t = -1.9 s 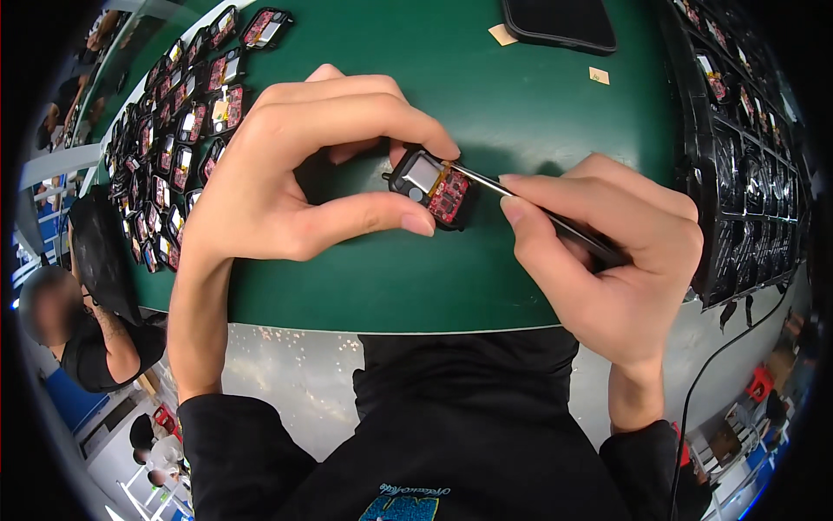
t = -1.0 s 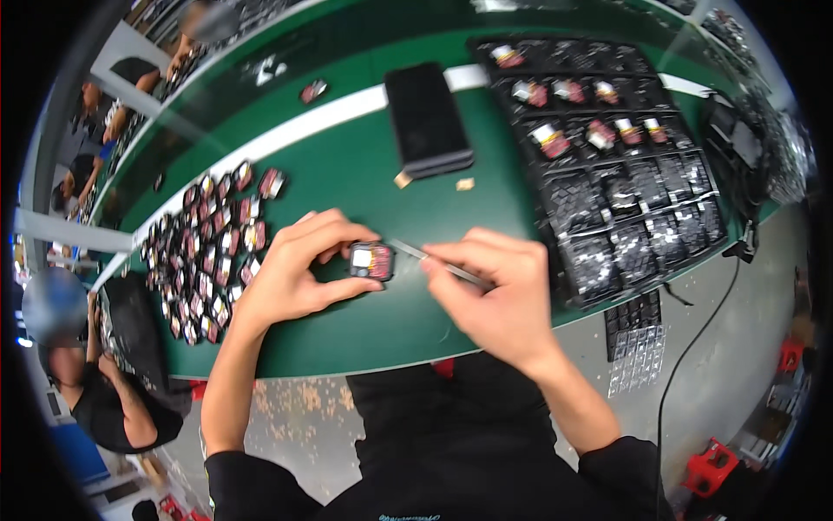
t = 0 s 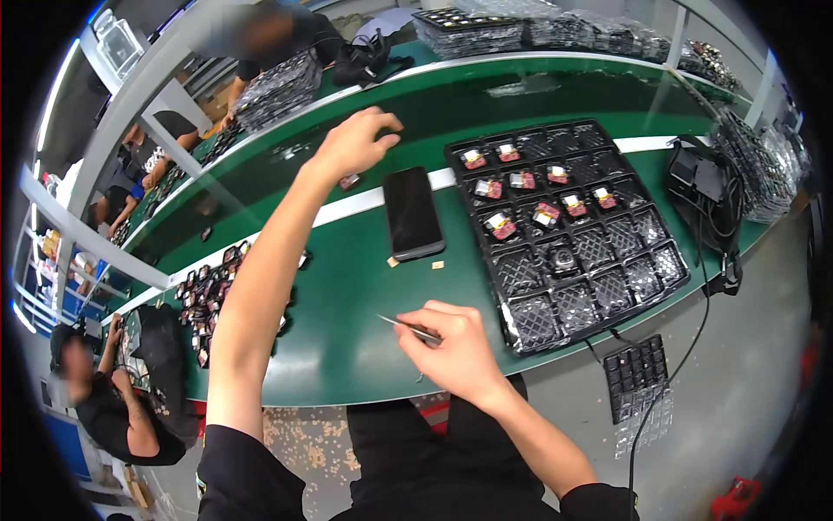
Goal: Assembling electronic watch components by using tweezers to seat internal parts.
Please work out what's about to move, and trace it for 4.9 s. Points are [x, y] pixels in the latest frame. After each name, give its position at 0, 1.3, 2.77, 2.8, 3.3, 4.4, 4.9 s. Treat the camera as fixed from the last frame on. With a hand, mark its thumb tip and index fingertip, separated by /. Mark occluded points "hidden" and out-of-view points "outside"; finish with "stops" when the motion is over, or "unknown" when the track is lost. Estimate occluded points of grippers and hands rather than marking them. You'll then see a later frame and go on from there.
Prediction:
open black watch case with red circuit board: [349, 180] [344, 315] [360, 325] [360, 326] [356, 329] [361, 338] [367, 337]
left hand: [395, 143]/[397, 130] [357, 341]/[354, 304] [369, 365]/[365, 317] [369, 365]/[365, 317] [365, 366]/[364, 317] [367, 370]/[367, 329] [370, 367]/[372, 321]
right hand: [400, 328]/[399, 316] [415, 329]/[411, 317] [415, 339]/[399, 322] [415, 340]/[398, 322] [413, 339]/[398, 326] [416, 343]/[400, 332] [416, 325]/[410, 314]

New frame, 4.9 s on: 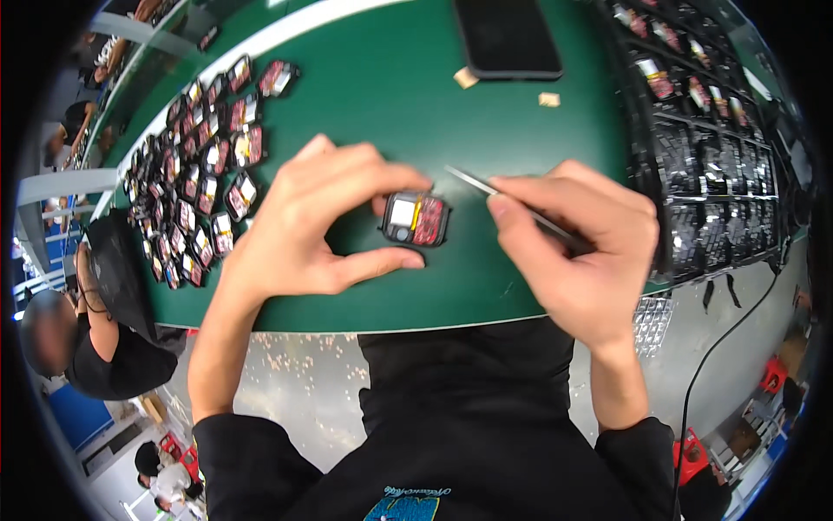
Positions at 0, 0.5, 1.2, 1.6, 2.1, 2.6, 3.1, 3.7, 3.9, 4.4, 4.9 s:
metal tweezers: [514, 206] [498, 207] [485, 210] [483, 209] [541, 178] [532, 185] [506, 212] [497, 209] [485, 203] [503, 214] [501, 219]
open black watch case with red circuit board: [415, 219] [675, 98] [756, 124] stops
open black watch case with red circuit board: hidden outside outside [284, 25] [387, 127] [369, 177] [404, 195] [411, 190] [412, 192] [404, 204] [408, 208]
left hand: [408, 263]/[419, 185] [645, 145]/[664, 68] outside [249, 25]/[249, 12] [417, 166]/[443, 131] [388, 206]/[410, 140] [411, 245]/[430, 167] [409, 238]/[418, 162] [413, 238]/[423, 163] [401, 254]/[419, 172] [407, 257]/[422, 180]
right hand: [506, 202]/[501, 181] [488, 213]/[486, 200] [482, 214]/[475, 200] [475, 213]/[469, 193] [533, 180]/[531, 160] [526, 188]/[528, 165] [501, 214]/[490, 193] [500, 211]/[485, 183] [496, 208]/[479, 183] [502, 222]/[486, 196] [500, 221]/[480, 200]

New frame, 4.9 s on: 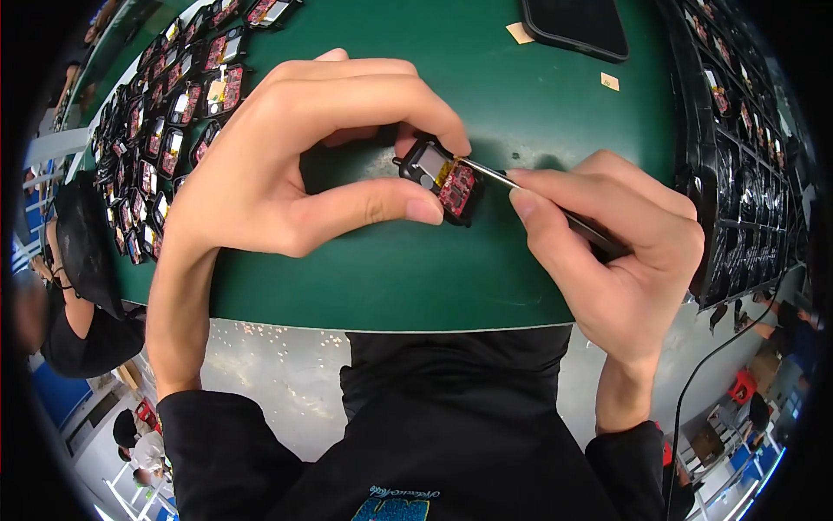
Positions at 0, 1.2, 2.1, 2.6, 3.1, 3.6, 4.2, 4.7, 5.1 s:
metal tweezers: [540, 204] [541, 178] [530, 183] [544, 182] [588, 155] [576, 175] [539, 181] [537, 181] [517, 171]
open black watch case with red circuit board: [442, 180] outside [760, 66] stops
open black watch case with red circuit board: hidden hidden hidden outside [358, 32] [421, 125] [450, 169] [445, 166] [448, 162]
left hand: [419, 239]/[447, 142] [542, 33]/outside unknown
right hand: [535, 205]/[520, 178] [528, 176]/[528, 143] [529, 185]/[524, 157] [535, 180]/[532, 152] [575, 150]/[576, 130] [568, 176]/[567, 153] [545, 188]/[530, 165] [546, 191]/[530, 154] [538, 190]/[521, 148]

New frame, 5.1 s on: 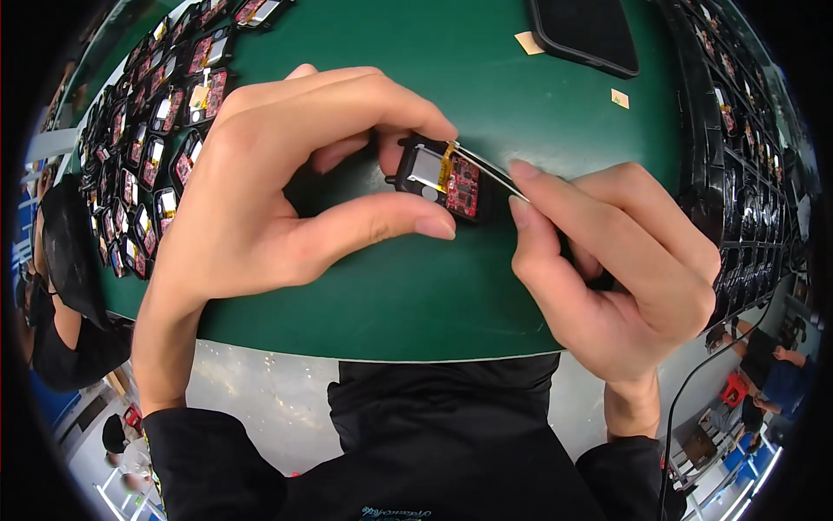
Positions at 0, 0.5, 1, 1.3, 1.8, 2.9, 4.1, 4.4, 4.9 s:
metal tweezers: [518, 193] [535, 208] [533, 215] [530, 219] [526, 229] [522, 173] [550, 187] [578, 170] [576, 178]
open black watch case with red circuit board: [441, 177] [427, 196] [427, 199] [425, 201] [424, 206] hidden [786, 128] [786, 128] hidden
open black watch case with red circuit board: [260, 9] [260, 9] [260, 9] [260, 9] [260, 9] hidden [294, 26] [415, 114] [423, 138]
left hand: [412, 252]/[425, 131] [405, 274]/[419, 133] [398, 270]/[420, 149] [403, 284]/[423, 159] [401, 277]/[420, 162] [755, 137]/[755, 96] [319, 68]/[340, 4] [407, 181]/[418, 33] [396, 175]/[428, 88]
right hand: [538, 212]/[525, 170] [541, 224]/[530, 188] [535, 224]/[521, 193] [536, 231]/[519, 197] [535, 236]/[517, 206] [524, 182]/[518, 158] [545, 183]/[545, 155] [571, 166]/[569, 146] [568, 179]/[570, 153]

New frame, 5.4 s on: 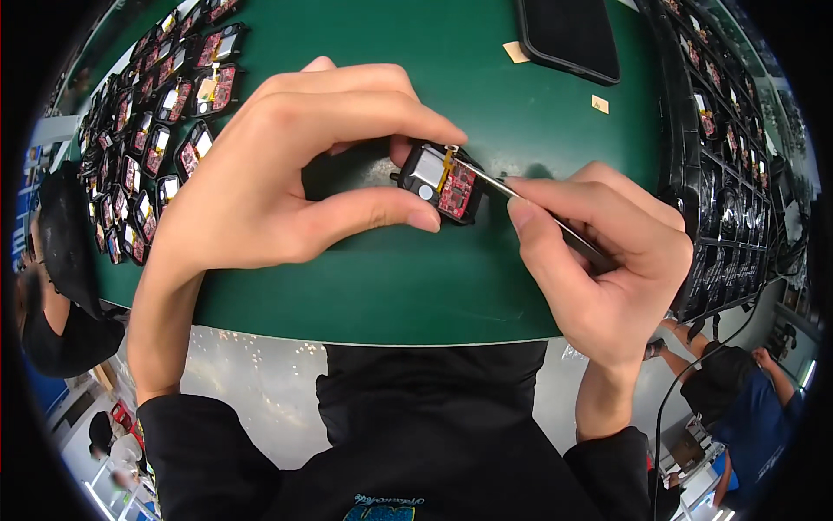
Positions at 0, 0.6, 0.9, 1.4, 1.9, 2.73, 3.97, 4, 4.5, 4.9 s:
metal tweezers: [534, 210] [519, 202] [514, 197] [538, 211] [529, 217] [530, 226] [476, 185] [478, 187] [503, 198] [517, 201]
open black watch case with red circuit board: [440, 181] [440, 177] [437, 176] [432, 187] [433, 191] [436, 198] [748, 112] [741, 107] [750, 120] [750, 120]
open black watch case with red circuit board: [227, 2] [227, 2] [227, 2] [227, 2] [227, 2] [227, 2] hidden hidden hidden outside
left hand: [406, 235]/[447, 141] [407, 227]/[434, 134] [410, 227]/[433, 137] [394, 245]/[434, 148] [403, 249]/[434, 156] [405, 241]/[436, 165] [737, 124]/[744, 100] [732, 116]/[740, 96] outside [256, 17]/outside
right hand: [529, 210]/[518, 183] [525, 209]/[518, 173] [524, 207]/[515, 173] [528, 216]/[521, 184] [522, 216]/[511, 189] [519, 222]/[508, 196] [473, 191]/[472, 163] [469, 192]/[469, 163] [497, 203]/[492, 177] [503, 201]/[502, 173]

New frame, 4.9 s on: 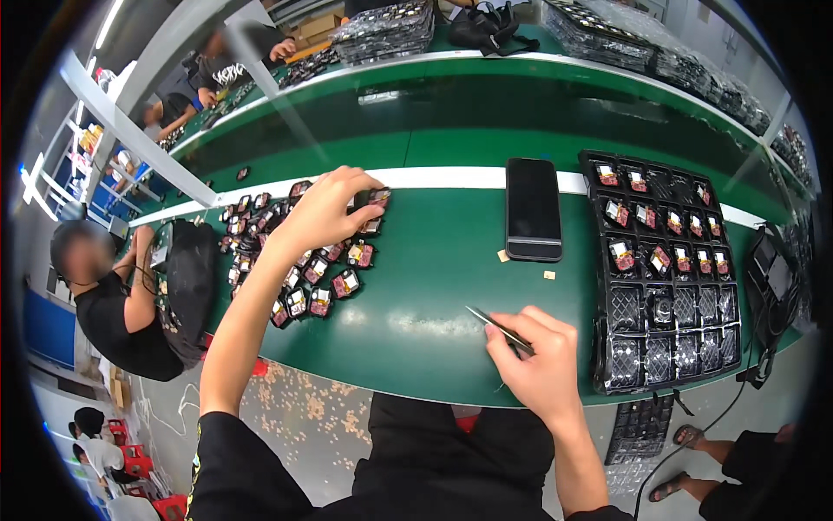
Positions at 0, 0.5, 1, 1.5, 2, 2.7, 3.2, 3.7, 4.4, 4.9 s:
metal tweezers: [501, 330] [528, 320] [512, 335] [507, 330] [511, 335] [509, 339] [506, 340] [516, 324] [496, 323] [507, 324]
open black watch case with red circuit board: [376, 199] [462, 302] [466, 320] [466, 316] [462, 320] [461, 324] [460, 322] [463, 319] [665, 181] [671, 188]
left hand: [377, 211]/[378, 189] [457, 340]/[473, 289] [450, 348]/[473, 304] [448, 349]/[465, 300] [439, 350]/[461, 301] [443, 347]/[459, 308] [445, 346]/[461, 308] [448, 342]/[463, 304] [646, 184]/[657, 169] [376, 139]/[376, 133]
right hand: [493, 329]/[494, 316] [519, 316]/[524, 301] [510, 336]/[506, 322] [512, 335]/[506, 314] [508, 338]/[503, 319] [508, 340]/[499, 323] [501, 340]/[499, 326] [510, 321]/[512, 307] [490, 322]/[491, 309] [502, 324]/[502, 311]

